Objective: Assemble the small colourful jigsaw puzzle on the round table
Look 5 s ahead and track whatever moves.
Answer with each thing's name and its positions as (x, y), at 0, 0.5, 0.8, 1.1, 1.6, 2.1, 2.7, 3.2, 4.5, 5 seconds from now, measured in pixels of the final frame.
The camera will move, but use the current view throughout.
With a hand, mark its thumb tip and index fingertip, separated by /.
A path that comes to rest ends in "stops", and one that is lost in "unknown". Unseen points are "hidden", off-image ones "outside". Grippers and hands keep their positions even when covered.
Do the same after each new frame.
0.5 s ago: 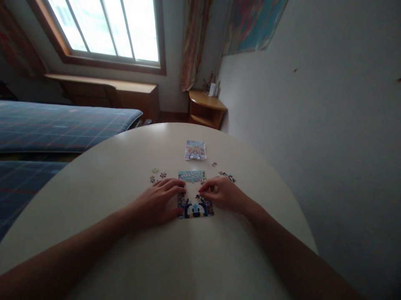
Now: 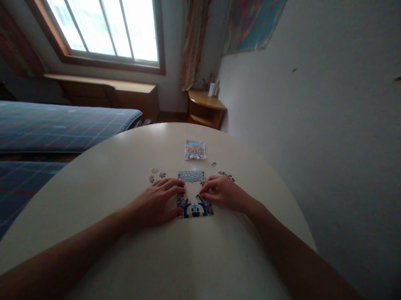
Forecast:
blue and multicoloured jigsaw piece: (222, 173) (222, 173) (222, 173) (222, 173) (222, 173) (221, 173) (205, 178) (187, 195) (190, 197) (189, 199)
left hand: (178, 208)/(186, 194) (177, 199)/(182, 188) (153, 175)/(151, 170) (156, 181)/(153, 172) (149, 176)/(149, 177) (149, 177)/(149, 179) (179, 195)/(183, 191) (179, 193)/(185, 196) (179, 206)/(188, 198) (177, 211)/(187, 202)
right hand: (201, 195)/(199, 196) (202, 192)/(201, 193) (219, 175)/(220, 170) (217, 183)/(221, 165) (235, 169)/(233, 170) (224, 174)/(222, 173) (209, 180)/(207, 179) (191, 192)/(187, 194) (219, 176)/(217, 177) (229, 181)/(229, 180)

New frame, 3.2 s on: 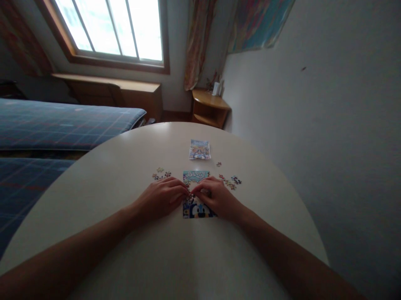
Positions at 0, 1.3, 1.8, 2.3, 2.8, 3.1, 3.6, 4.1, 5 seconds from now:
left hand: (184, 194)/(189, 197) (183, 207)/(193, 199) (181, 212)/(192, 203) (179, 219)/(192, 207) (177, 193)/(176, 197) (178, 198)/(180, 201) stops
right hand: (196, 193)/(191, 195) (224, 178)/(222, 178) (234, 183)/(234, 182) (216, 187)/(214, 185) (218, 188)/(216, 185) (218, 189)/(218, 187) (223, 193)/(221, 186) (223, 193)/(222, 192) (222, 194)/(218, 189)

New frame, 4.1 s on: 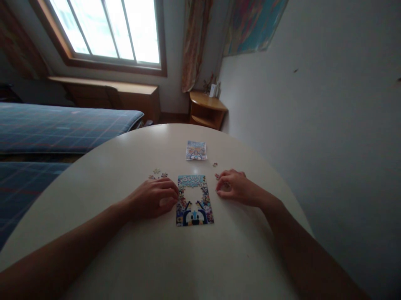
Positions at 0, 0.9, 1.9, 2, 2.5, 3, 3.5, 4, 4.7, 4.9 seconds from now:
pink patterned jigsaw piece: (217, 189) (215, 189) (218, 192) (219, 192) (218, 194) (215, 194) (195, 193) (185, 194) stops
left hand: (174, 200)/(177, 203) (174, 201)/(177, 203) (175, 200)/(178, 203) (175, 201)/(178, 203) (174, 200)/(177, 203) (173, 200)/(177, 203) (174, 200)/(177, 202) (175, 200)/(177, 202) (182, 196)/(183, 197) (185, 197)/(185, 199)
right hand: (219, 193)/(218, 193) (218, 194)/(214, 189) (219, 197)/(219, 192) (220, 197)/(220, 192) (219, 197)/(221, 196) (218, 197)/(218, 195) (197, 192)/(189, 189) (188, 194)/(183, 192) (186, 194)/(183, 184) (187, 194)/(186, 180)

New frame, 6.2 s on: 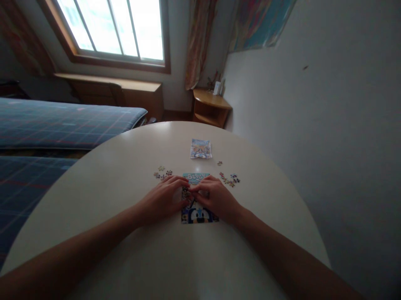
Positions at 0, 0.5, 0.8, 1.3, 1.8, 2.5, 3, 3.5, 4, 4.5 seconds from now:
orange patterned jigsaw piece: (232, 184) (232, 184) (232, 184) (232, 184) (231, 183) (230, 184) (230, 185) (227, 192) (210, 187) (197, 193)
left hand: (188, 201)/(191, 190) (187, 201)/(193, 195) (184, 207)/(193, 198) (183, 207)/(193, 198) (182, 205)/(193, 198) (183, 205)/(192, 198) (187, 214)/(201, 200) (191, 218)/(204, 204) (190, 211)/(200, 197) (187, 196)/(190, 197)
right hand: (193, 195)/(188, 193) (205, 185)/(199, 183) (224, 176)/(218, 175) (233, 186)/(232, 184) (232, 188)/(229, 183) (232, 188)/(231, 187) (231, 189)/(230, 185) (228, 197)/(227, 192) (213, 190)/(208, 187) (200, 192)/(196, 191)

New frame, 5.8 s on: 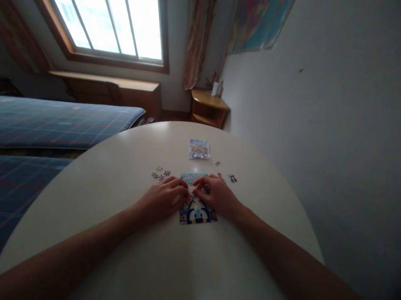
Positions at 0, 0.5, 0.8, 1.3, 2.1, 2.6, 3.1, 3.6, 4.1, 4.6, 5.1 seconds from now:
dark multicoloured jigsaw piece: (167, 173) (167, 173) (167, 173) (167, 173) (167, 173) (166, 174) (168, 173) (168, 174) (169, 175) (180, 181) (188, 190)
left hand: (186, 197)/(188, 198) (186, 197)/(189, 197) (185, 198)/(189, 197) (188, 199)/(189, 197) (154, 171)/(152, 172) (168, 174)/(168, 173) (168, 175)/(169, 171) (167, 176)/(165, 175) (167, 176)/(166, 174) (179, 181)/(178, 182) (186, 190)/(186, 192)
right hand: (194, 191)/(193, 187) (194, 188)/(196, 181) (195, 188)/(195, 181) (196, 189)/(196, 181) (226, 178)/(229, 174) (229, 180)/(230, 174) (228, 179)/(229, 175) (228, 178)/(229, 175) (225, 175)/(225, 172) (199, 191)/(196, 186) (191, 197)/(192, 192)

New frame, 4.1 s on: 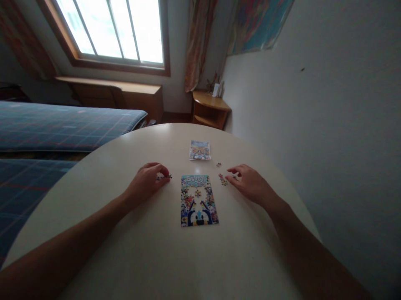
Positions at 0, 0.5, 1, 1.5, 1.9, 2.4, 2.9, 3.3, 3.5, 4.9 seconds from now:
dark multicoloured jigsaw piece: (170, 177) (180, 182) (189, 192) (192, 192) (193, 195) (192, 196) (192, 196) hidden hidden hidden
left hand: (168, 178)/(167, 176) (180, 183)/(180, 184) (187, 191)/(187, 194) (186, 193)/(188, 190) (187, 203)/(195, 201) (188, 202)/(193, 203) (188, 202)/(193, 203) (187, 209)/(200, 204) (188, 211)/(200, 205) (187, 218)/(203, 200)
right hand: (226, 176)/(226, 173) (200, 192)/(197, 188) (192, 199)/(193, 194) (197, 195)/(197, 191) (205, 193)/(205, 188) (202, 204)/(201, 199) (202, 203)/(201, 199) (200, 202)/(200, 198) (200, 201)/(201, 198) (238, 184)/(233, 179)

